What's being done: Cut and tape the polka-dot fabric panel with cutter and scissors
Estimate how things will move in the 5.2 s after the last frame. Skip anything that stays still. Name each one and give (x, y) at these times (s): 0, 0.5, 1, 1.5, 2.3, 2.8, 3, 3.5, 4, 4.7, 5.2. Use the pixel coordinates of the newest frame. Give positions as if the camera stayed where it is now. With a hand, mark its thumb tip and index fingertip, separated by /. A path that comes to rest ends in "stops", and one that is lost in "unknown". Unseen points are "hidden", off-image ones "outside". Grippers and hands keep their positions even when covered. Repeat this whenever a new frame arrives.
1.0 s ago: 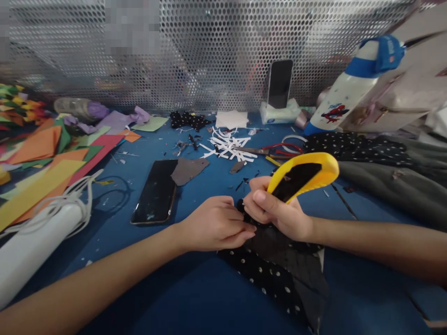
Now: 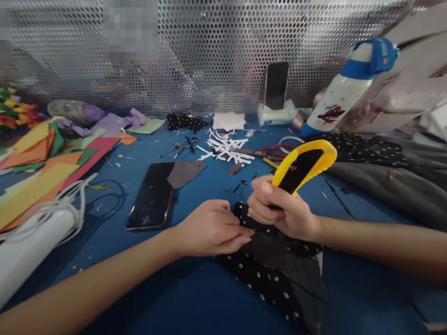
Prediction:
yellow utility knife: (296, 173) (290, 178) (295, 169) (299, 171) (297, 165) (295, 165) (302, 156) (289, 171) (259, 148) (249, 179) (257, 177)
polka-dot fabric panel: (278, 265) (278, 266) (279, 265) (278, 262) (277, 257) (277, 259) (279, 260) (278, 257) (281, 257) (283, 256) (279, 256)
left hand: (251, 239)/(252, 236) (250, 240)/(250, 238) (250, 238)/(252, 236) (250, 238)/(253, 235) (250, 237)/(252, 235) (250, 236)/(253, 233) (250, 236)/(254, 233) (249, 238)/(253, 234) (250, 237)/(257, 235) (245, 219)/(262, 218) (240, 215)/(262, 214)
right hand: (260, 187)/(277, 207) (253, 201)/(275, 213) (261, 188)/(282, 206) (262, 194)/(285, 210) (263, 187)/(283, 202) (262, 187)/(282, 200) (265, 176)/(286, 192) (257, 199)/(281, 208) (255, 164)/(262, 164) (258, 186)/(256, 182) (260, 195)/(256, 198)

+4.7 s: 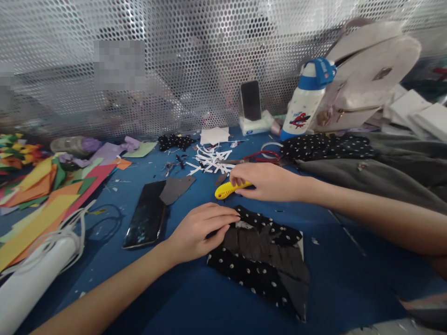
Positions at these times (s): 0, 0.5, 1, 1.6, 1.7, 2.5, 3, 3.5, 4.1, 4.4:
polka-dot fabric panel: (263, 254) (261, 255) (261, 252) (258, 266) (262, 273) stops
small polka-dot fabric piece: hidden (244, 201) (246, 191) (284, 208) (284, 214) (274, 212) stops
left hand: (228, 225)/(243, 222) (224, 222)/(242, 218) (225, 225)/(241, 224) (222, 215)/(237, 210) (223, 218)/(238, 214) (216, 212)/(232, 209) stops
right hand: (239, 193)/(238, 189) (242, 201)/(239, 205) (243, 189)/(247, 188) (277, 207)/(281, 208) (280, 210)/(285, 211) (240, 147)/(237, 148) (251, 135)/(251, 130) (245, 128)/(246, 108) (252, 125)/(255, 106) (251, 125)/(253, 105)

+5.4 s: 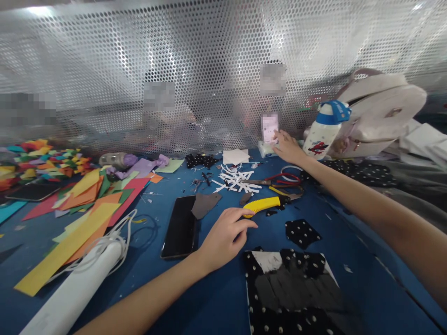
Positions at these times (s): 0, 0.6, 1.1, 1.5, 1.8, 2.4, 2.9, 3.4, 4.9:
thin white tape roll: (291, 172) (291, 172) (291, 173) (293, 172) (297, 158) (285, 152) (261, 230) (268, 233) (259, 226)
left hand: (246, 228)/(259, 229) (246, 227)/(259, 229) (246, 227)/(260, 230) (247, 228)/(260, 232) (246, 228)/(259, 232) (249, 229)/(262, 225) (267, 240)/(261, 198) (261, 235)/(259, 202) (257, 232)/(255, 199)
right hand: (273, 148)/(273, 135) (274, 151)/(273, 141) (288, 179)/(290, 177) (293, 180)/(295, 177) (288, 170)/(288, 168) (284, 156)/(280, 148) (270, 243)/(264, 242) (273, 245)/(267, 245) (272, 232)/(267, 223)

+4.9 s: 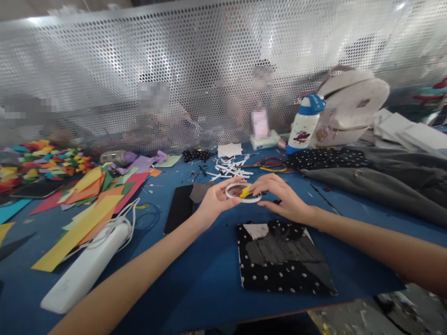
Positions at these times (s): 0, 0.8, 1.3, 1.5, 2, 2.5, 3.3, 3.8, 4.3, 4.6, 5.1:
thin white tape roll: (243, 193) (245, 192) (245, 191) (245, 191) (243, 190) (249, 189) (253, 190) (252, 188) (255, 188) (253, 187) (254, 184)
left hand: (243, 201)/(243, 178) (257, 207)/(248, 176) (242, 189)/(249, 181) (254, 202)/(251, 182) (242, 187)/(253, 187) (252, 197)/(245, 174) (247, 197)/(251, 185) (246, 196)/(249, 187) (248, 199)/(252, 192) (245, 196)/(247, 189) (242, 193)/(241, 186)
right hand: (257, 204)/(253, 197) (257, 211)/(252, 210) (258, 205)/(251, 205) (257, 207)/(251, 207) (258, 202)/(251, 203) (256, 204)/(253, 206) (257, 200)/(255, 205) (256, 200)/(254, 203) (257, 194)/(254, 197) (256, 195)/(251, 196) (255, 194)/(257, 201)

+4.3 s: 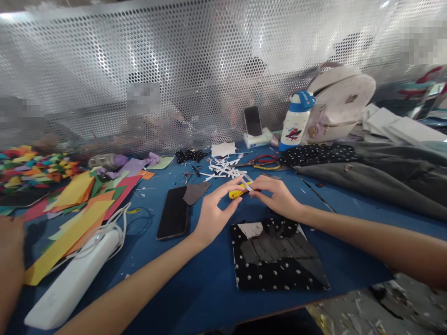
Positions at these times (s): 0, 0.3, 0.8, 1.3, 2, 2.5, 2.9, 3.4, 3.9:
thin white tape roll: (247, 187) (246, 187) (247, 183) (250, 183) (252, 190) (254, 193) (263, 169) (269, 184) (269, 183)
white tape strip: hidden hidden hidden hidden (245, 202) (259, 206) (259, 209) (260, 212) (274, 193)
left hand: (241, 199)/(245, 191) (238, 195)/(239, 189) (235, 193)/(233, 186) (229, 193)/(231, 189) (236, 202)/(239, 201) (256, 218)/(253, 230) (297, 294)/(291, 317) (253, 218)/(260, 232) (233, 234)/(235, 229)
right hand: (250, 193)/(247, 196) (250, 194)/(245, 195) (249, 193)/(251, 200) (254, 193)/(251, 194) (260, 201)/(258, 205) (263, 192)/(264, 204) (270, 165)/(270, 182) (263, 198)/(268, 207) (280, 186)/(295, 195)

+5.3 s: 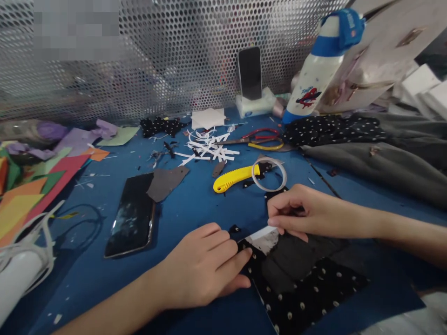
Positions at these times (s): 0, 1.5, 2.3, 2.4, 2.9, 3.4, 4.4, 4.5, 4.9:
polka-dot fabric panel: (293, 270) (294, 270) (294, 270) (294, 270) (294, 270) (292, 283) (281, 281) stops
white tape strip: (261, 233) (261, 233) (261, 233) (261, 233) (259, 231) (259, 248) (255, 242) (254, 242) (256, 239)
left hand: (251, 281)/(252, 255) (250, 280)/(252, 255) (251, 278)/(252, 255) (250, 280)/(251, 255) (244, 245)/(253, 235) (276, 242)/(268, 250) (269, 237)/(273, 238) stops
right hand: (269, 230)/(284, 236) (272, 225)/(289, 229) (271, 224)/(284, 230) (271, 225)/(282, 230) (273, 227)/(285, 231) (278, 239)/(282, 239) (269, 230)/(269, 229) stops

